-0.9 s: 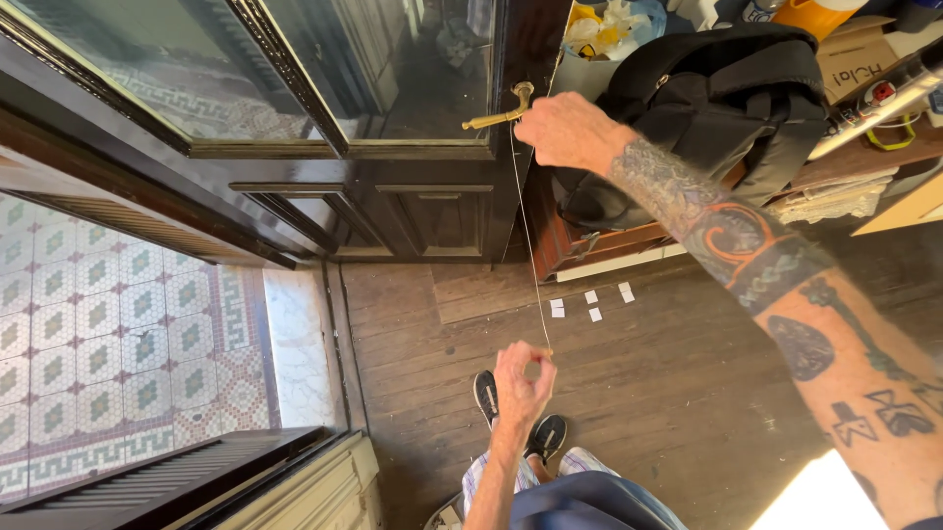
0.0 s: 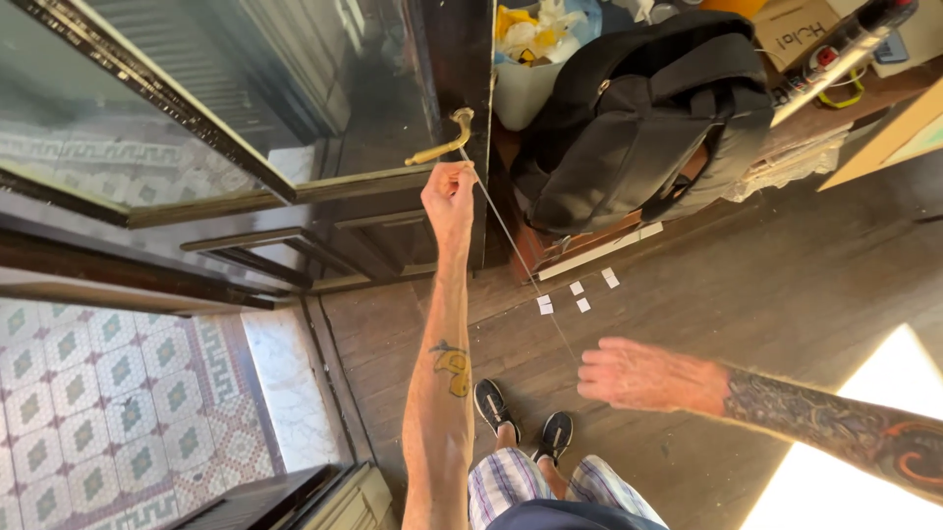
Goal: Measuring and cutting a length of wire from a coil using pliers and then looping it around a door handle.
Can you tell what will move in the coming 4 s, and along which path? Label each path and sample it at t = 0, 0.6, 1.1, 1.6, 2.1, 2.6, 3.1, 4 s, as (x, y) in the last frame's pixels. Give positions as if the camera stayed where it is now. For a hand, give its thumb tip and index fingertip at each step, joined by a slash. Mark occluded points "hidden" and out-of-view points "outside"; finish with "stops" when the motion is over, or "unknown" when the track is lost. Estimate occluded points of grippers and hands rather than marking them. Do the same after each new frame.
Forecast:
length of thin wire: (522, 262) (521, 274) (532, 291) (547, 298) (769, 403) outside outside outside
left hand: (468, 171)/(472, 165) (465, 156)/(473, 167) (456, 153)/(460, 154) (453, 154)/(449, 138) (640, 281)/(641, 256) outside outside outside
right hand: (617, 396)/(594, 385) (596, 406)/(601, 408) (606, 428)/(624, 434) (640, 507)/(671, 485) (791, 446)/(790, 448) outside outside outside

